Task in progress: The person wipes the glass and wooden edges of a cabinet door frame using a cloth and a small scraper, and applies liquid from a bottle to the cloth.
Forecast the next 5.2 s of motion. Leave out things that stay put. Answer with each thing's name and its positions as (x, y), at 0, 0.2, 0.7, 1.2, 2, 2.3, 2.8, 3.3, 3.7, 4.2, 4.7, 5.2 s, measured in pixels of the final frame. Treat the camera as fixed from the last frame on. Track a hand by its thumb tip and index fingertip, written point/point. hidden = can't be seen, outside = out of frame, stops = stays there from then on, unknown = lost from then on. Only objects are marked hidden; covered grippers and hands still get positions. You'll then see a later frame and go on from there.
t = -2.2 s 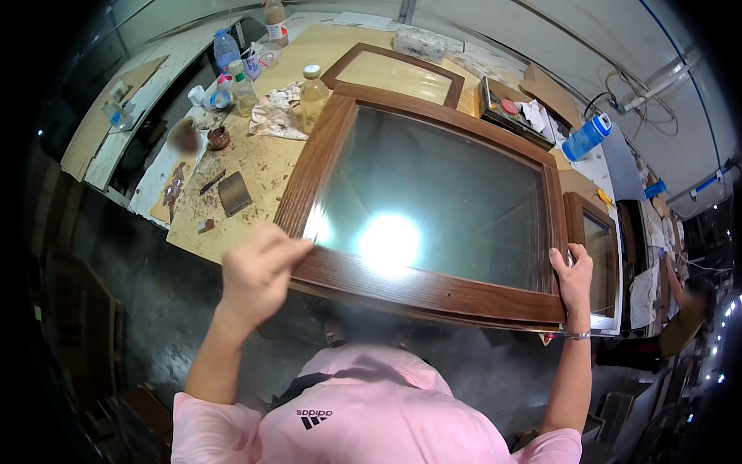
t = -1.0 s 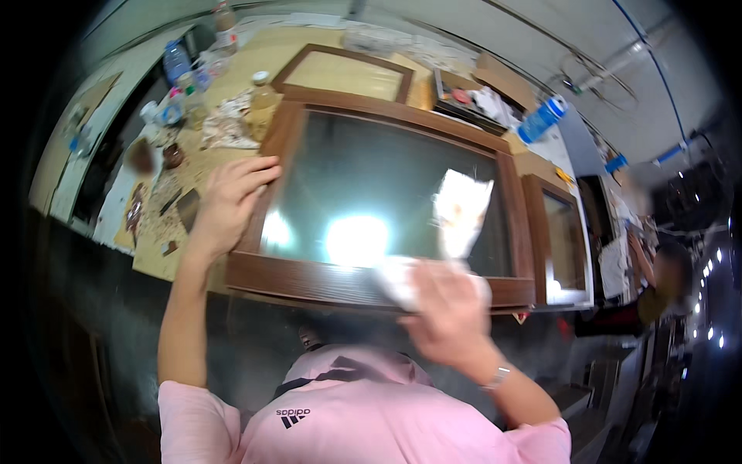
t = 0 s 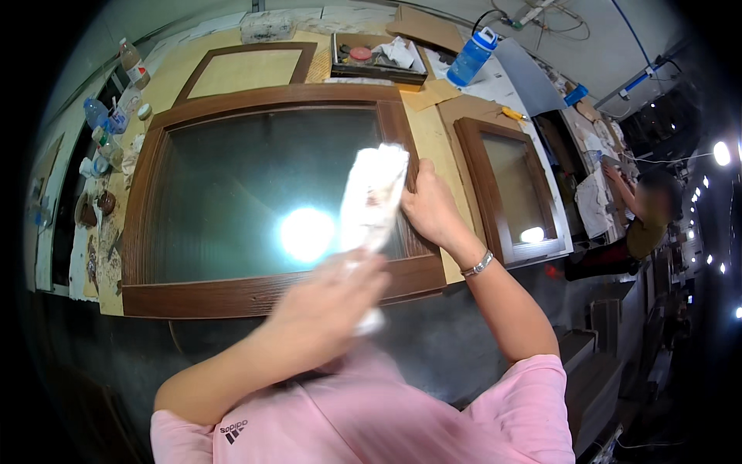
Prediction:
large wooden cabinet door with glass pane: (278, 195) (283, 195) (272, 198) (276, 197) (244, 192) (255, 188) (272, 195) stops
stained white wiping cloth: (371, 215) (337, 216) (310, 218) (168, 255) (279, 225) (274, 218) (311, 227) (520, 282) (513, 279) (521, 273) (423, 236) (385, 245)
small folded sandpaper piece: (118, 289) (118, 289) (118, 289) (118, 289) (123, 289) (125, 292) (150, 250) (182, 264) (212, 274) (253, 287) (203, 293) (209, 294)
left hand: (359, 327)/(381, 275) (349, 320)/(378, 268) (361, 309)/(376, 268) (190, 316)/(190, 276) (118, 292)/(113, 284) (125, 298)/(119, 288) (130, 253)/(137, 239) (384, 276)/(405, 257) (358, 274)/(381, 261) (258, 291)/(268, 270) (202, 302)/(199, 283) (202, 299)/(201, 281)
right hand: (387, 178)/(415, 177) (389, 177)/(416, 175) (387, 178)/(406, 166) (397, 184)/(408, 164) (329, 277)/(320, 215) (306, 271)/(320, 228) (343, 252)/(354, 241) (537, 274)/(540, 275) (555, 275)/(535, 275) (560, 268)/(547, 266) (460, 254)/(449, 236) (410, 287)/(394, 252)

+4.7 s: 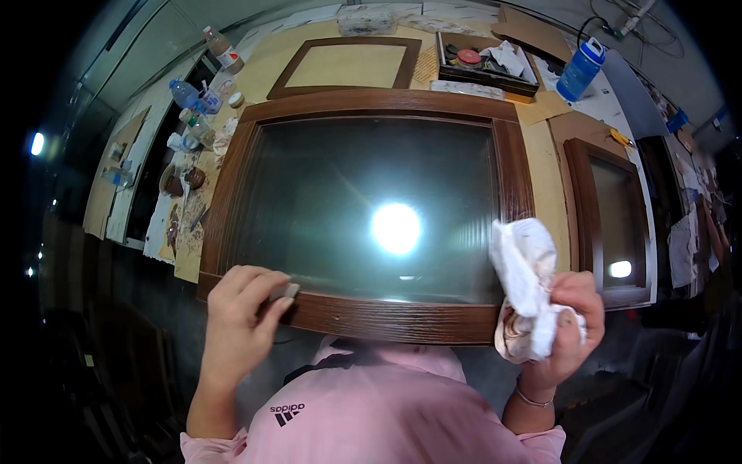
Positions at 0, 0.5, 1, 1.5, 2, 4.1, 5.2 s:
large wooden cabinet door with glass pane: (371, 209) (375, 207) (372, 207) (372, 204) (370, 204) (384, 214) (403, 185)
stained white wiping cloth: (527, 288) (487, 286) (476, 284) (457, 305) (492, 313) (495, 289) (431, 276)
small folded sandpaper piece: (288, 291) (294, 293) (253, 292) (228, 286) (207, 281) (265, 173) (189, 240)
left hand: (285, 304)/(286, 287) (286, 302)/(288, 286) (250, 297)/(246, 284) (243, 302)/(251, 286) (203, 286)/(203, 274) (254, 179)/(262, 165) (184, 241)/(181, 233)
right hand: (558, 317)/(553, 294) (500, 332)/(495, 298) (471, 333)/(469, 310) (475, 333)/(476, 323) (493, 325)/(505, 322) (492, 311)/(492, 311) (448, 301)/(431, 285)

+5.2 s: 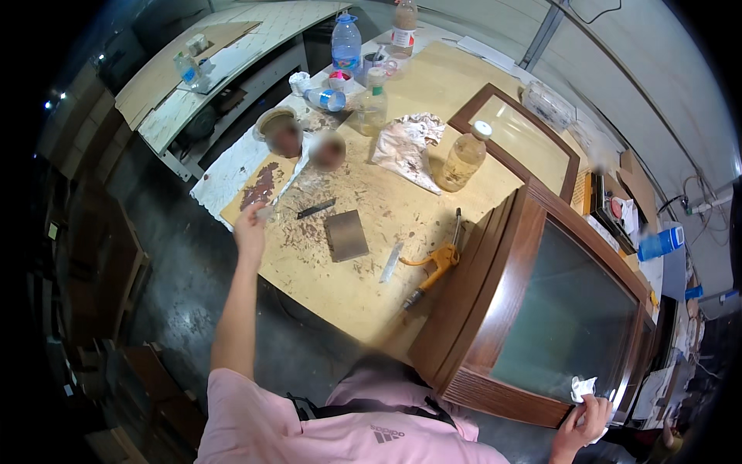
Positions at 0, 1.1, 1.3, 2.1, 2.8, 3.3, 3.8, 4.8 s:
large wooden cabinet door with glass pane: (568, 311) (565, 323) (556, 325) (552, 315) stops
stained white wiping cloth: (582, 391) (583, 389) (581, 389) (567, 394) (591, 379) (604, 392) outside outside
small folded sandpaper piece: (265, 213) (243, 180) (295, 172) (498, 362) (519, 351) (520, 356) (544, 398) (589, 404)
left hand: (265, 216)/(263, 203) (244, 184)/(244, 176) (288, 171)/(297, 157) (485, 372)/(504, 354) (513, 353)/(526, 339) (514, 358)/(527, 344) (532, 402)/(553, 394) (587, 402)/(593, 401)
right hand: (585, 407)/(585, 398) (580, 406)/(583, 396) (580, 404)/(583, 394) (556, 407)/(567, 402) (515, 390)/(535, 382) (538, 387)/(552, 384) (592, 450)/(589, 456) (557, 457)/(553, 461)

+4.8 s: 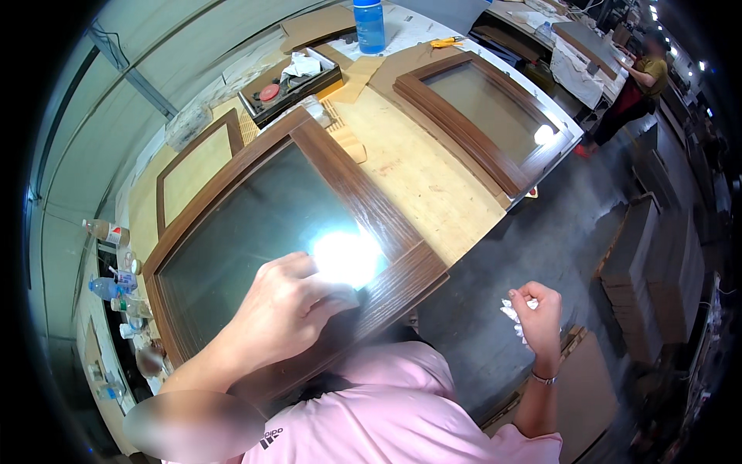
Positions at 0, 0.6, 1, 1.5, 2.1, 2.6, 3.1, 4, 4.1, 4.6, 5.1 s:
large wooden cabinet door with glass pane: (267, 255) (267, 255) (267, 255) (267, 255) (267, 255) (267, 255) (272, 264) (274, 265) (270, 270) (260, 280) (287, 244)
stained white wiping cloth: (518, 314) (509, 310) (510, 316) (509, 310) (512, 277) (513, 261) (253, 340) (361, 234) (396, 191) (364, 223) (399, 222)
small folded sandpaper piece: (343, 298) (371, 288) (374, 281) (378, 271) (292, 345) (221, 400) (185, 338) (184, 346) (184, 345) (192, 342) (149, 360)
left hand: (333, 302)/(339, 292) (362, 293)/(372, 278) (372, 257)/(404, 243) (359, 279)/(373, 263) (279, 346)/(284, 335) (215, 406)/(216, 396) (182, 346)/(179, 330) (180, 350)/(177, 337) (179, 349)/(177, 336) (188, 347)/(186, 334) (141, 370)/(143, 356)
right hand: (510, 295)/(516, 300) (502, 291)/(508, 294) (506, 295)/(512, 299) (501, 291)/(507, 294) (504, 255)/(512, 261) (497, 222)/(507, 237) (274, 380)/(261, 353) (401, 258)/(394, 241) (435, 216)/(433, 201) (407, 237)/(409, 225) (428, 236)/(429, 222)

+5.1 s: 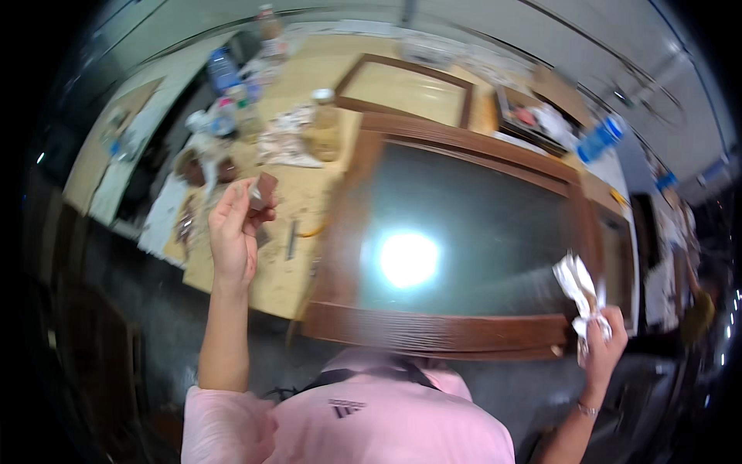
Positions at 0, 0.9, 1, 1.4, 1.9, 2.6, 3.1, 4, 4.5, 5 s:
large wooden cabinet door with glass pane: (466, 232) (544, 258) (544, 258) (527, 254) (543, 264) (534, 261) (543, 249) (512, 277) (530, 257) (516, 249)
stained white wiping cloth: (582, 302) (491, 311) (512, 290) (575, 311) (590, 295) (589, 301) (557, 317) (598, 276) (587, 302) (557, 288)
left hand: (242, 190)/(258, 180) (461, 329)/(499, 298) (474, 280)/(511, 275) (558, 319)/(576, 317) (576, 304)/(586, 303) (564, 319)/(581, 322) (530, 334)/(542, 345) (606, 238)/(605, 233) (553, 320)/(579, 318) (529, 322)/(543, 316)
right hand: (592, 322)/(595, 315) (499, 321)/(533, 263) (558, 300)/(594, 274) (568, 318)/(570, 309) (573, 323)/(572, 317) (571, 326)/(572, 313) (569, 321)/(572, 301) (572, 328)/(575, 313) (577, 330)/(577, 314) (578, 330)/(579, 311)

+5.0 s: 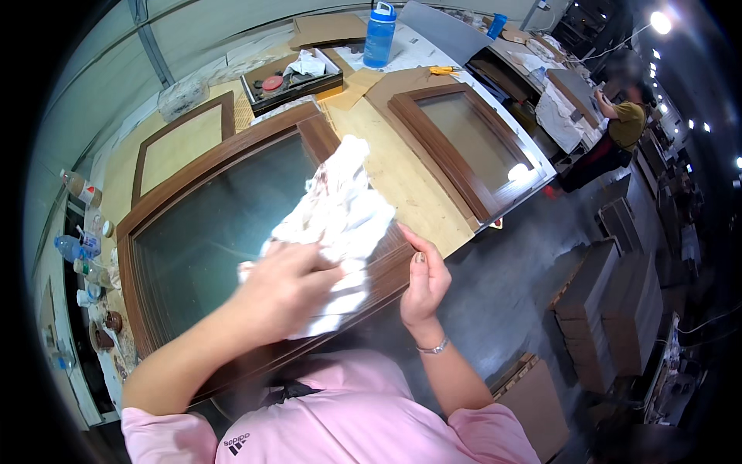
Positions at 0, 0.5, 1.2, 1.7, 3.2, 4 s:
large wooden cabinet door with glass pane: (238, 244) (243, 237) (260, 237) (262, 235) (234, 272) (224, 260)
stained white wiping cloth: (330, 238) (316, 219) (276, 239) (241, 287) (189, 414) (219, 365)
left hand: (322, 295)/(333, 278) (326, 272)/(334, 264) (292, 311)/(290, 302) (224, 311)/(207, 251) (157, 409)/(140, 403) (230, 359)/(225, 351)
right hand: (416, 254)/(404, 231) (366, 212)/(383, 211) (366, 209)/(383, 209) (325, 159)/(341, 131) (308, 205)/(288, 184) (377, 321)/(330, 294)

